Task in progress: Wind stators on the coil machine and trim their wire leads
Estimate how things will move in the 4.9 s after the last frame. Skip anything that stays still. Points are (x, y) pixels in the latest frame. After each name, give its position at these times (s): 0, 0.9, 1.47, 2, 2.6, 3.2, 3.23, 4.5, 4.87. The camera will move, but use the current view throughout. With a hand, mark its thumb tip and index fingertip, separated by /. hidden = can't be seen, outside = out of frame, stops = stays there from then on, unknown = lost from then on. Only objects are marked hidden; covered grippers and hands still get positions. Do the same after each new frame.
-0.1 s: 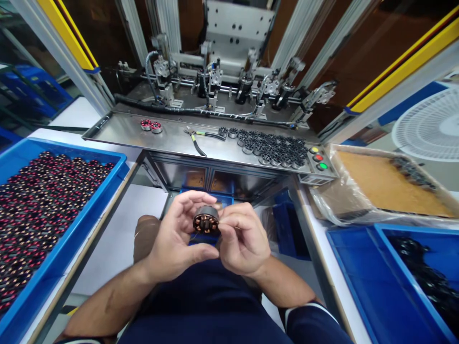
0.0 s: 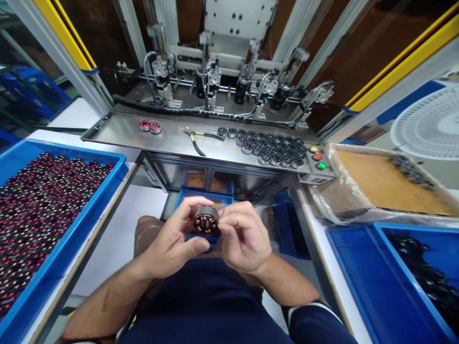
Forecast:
copper-wound stator: (206, 221) (210, 223) (206, 220) (207, 222) (213, 233) (215, 229) (215, 228) (218, 230) (216, 214)
left hand: (210, 244)/(212, 204) (172, 232)/(190, 205) (208, 240)/(198, 212) (206, 239)/(194, 211) (208, 236)/(216, 222) (209, 234)/(212, 219) (209, 234)/(211, 219) (204, 198)/(237, 235) (220, 240)/(216, 207)
right hand: (224, 222)/(219, 226) (225, 221)/(223, 225) (223, 212)/(222, 225) (216, 210)/(217, 225) (226, 230)/(225, 232) (225, 237)/(223, 223) (225, 235)/(223, 224) (240, 223)/(233, 232) (245, 208)/(239, 220)

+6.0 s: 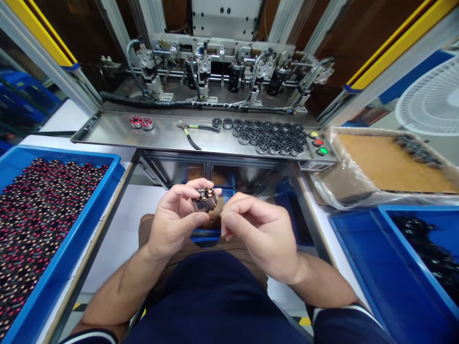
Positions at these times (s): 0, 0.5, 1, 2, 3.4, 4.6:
copper-wound stator: (205, 200) (208, 205) (217, 217) (213, 217) (155, 192) (190, 197)
green-and-black wire cutters: (192, 132) (192, 132) (192, 132) (192, 132) (192, 129) (219, 228)
left hand: (210, 216)/(198, 198) (211, 226)/(203, 203) (220, 233)/(222, 199) (211, 231)/(221, 207) (148, 193)/(149, 180) (197, 209)/(192, 184)
right hand: (221, 213)/(224, 227) (234, 207)/(205, 221) (225, 225)/(228, 205) (257, 205)/(255, 210) (194, 134)/(194, 130) (220, 243)/(208, 210)

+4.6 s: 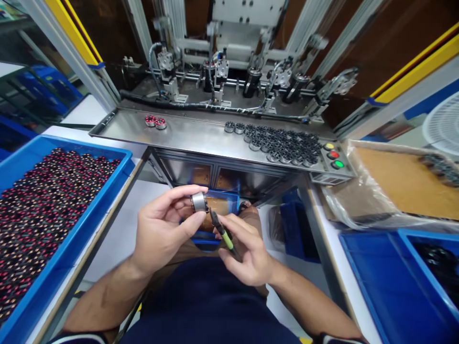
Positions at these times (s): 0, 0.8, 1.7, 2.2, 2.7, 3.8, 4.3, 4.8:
copper-wound stator: (199, 202) (198, 206) (203, 212) (201, 214) (203, 217) (204, 219) (203, 219) (188, 220)
green-and-black wire cutters: (224, 235) (223, 233) (224, 233) (245, 229) (243, 256) (241, 253) (239, 250) (234, 229)
left hand: (205, 214)/(202, 188) (196, 211)/(200, 199) (198, 223)/(203, 209) (201, 224)/(201, 202) (198, 227)/(203, 212) (195, 233)/(197, 212) (194, 232)/(195, 209) (186, 232)/(173, 204)
right hand: (224, 251)/(215, 216) (226, 252)/(213, 216) (227, 246)/(216, 213) (244, 248)/(235, 213) (253, 288)/(225, 238) (248, 284)/(222, 240) (243, 277)/(229, 267) (235, 245)/(222, 218)

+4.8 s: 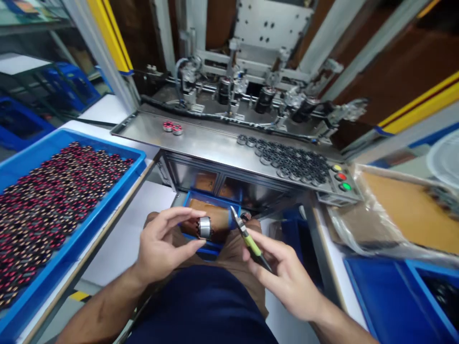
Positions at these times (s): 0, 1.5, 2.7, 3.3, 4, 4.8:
copper-wound stator: (204, 227) outside hidden hidden hidden hidden
green-and-black wire cutters: (249, 242) hidden (213, 140) stops
red-wound stator: (168, 126) (168, 126) (164, 122) (195, 185) (233, 215) (214, 220)
left hand: (199, 239)/(192, 211) (9, 306)/(10, 300) (175, 119)/(166, 106) (198, 198)/(164, 151) (234, 234)/(225, 186) (223, 240)/(219, 180)

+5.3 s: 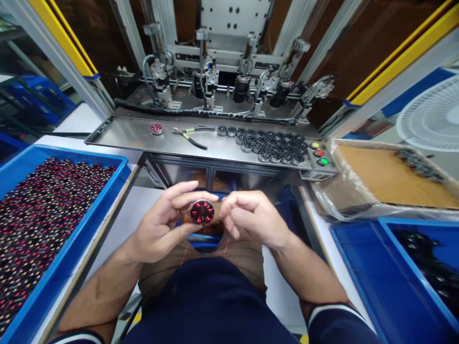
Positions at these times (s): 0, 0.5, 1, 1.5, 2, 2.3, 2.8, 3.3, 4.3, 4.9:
red-wound stator: (202, 213) (194, 214) (204, 216) (201, 212) (200, 225) (197, 226) (193, 222) (196, 226) (196, 228) (206, 231)
left hand: (199, 226)/(198, 183) (201, 231)/(186, 183) (203, 231)/(199, 190) (206, 247)/(207, 197) (207, 235)/(201, 209) (205, 236)/(199, 210) (207, 232)/(198, 205) (207, 238)/(200, 209) (212, 240)/(205, 211) (213, 251)/(216, 216)
right hand: (222, 212)/(222, 219) (218, 246)/(227, 250) (213, 218)/(224, 223) (212, 222)/(222, 229) (213, 223)/(217, 225) (215, 222)/(219, 219) (210, 227)/(213, 221) (216, 224)/(216, 230) (213, 243)/(216, 222) (217, 248)/(214, 250)

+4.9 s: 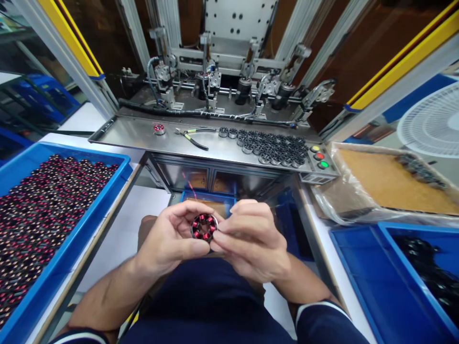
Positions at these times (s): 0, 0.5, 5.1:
red-wound stator: (204, 227) (198, 222) (164, 232)
left hand: (211, 248)/(214, 213) (214, 242)/(195, 206) (147, 234)/(179, 239)
right hand: (215, 245)/(212, 246) (217, 224)/(211, 229) unknown

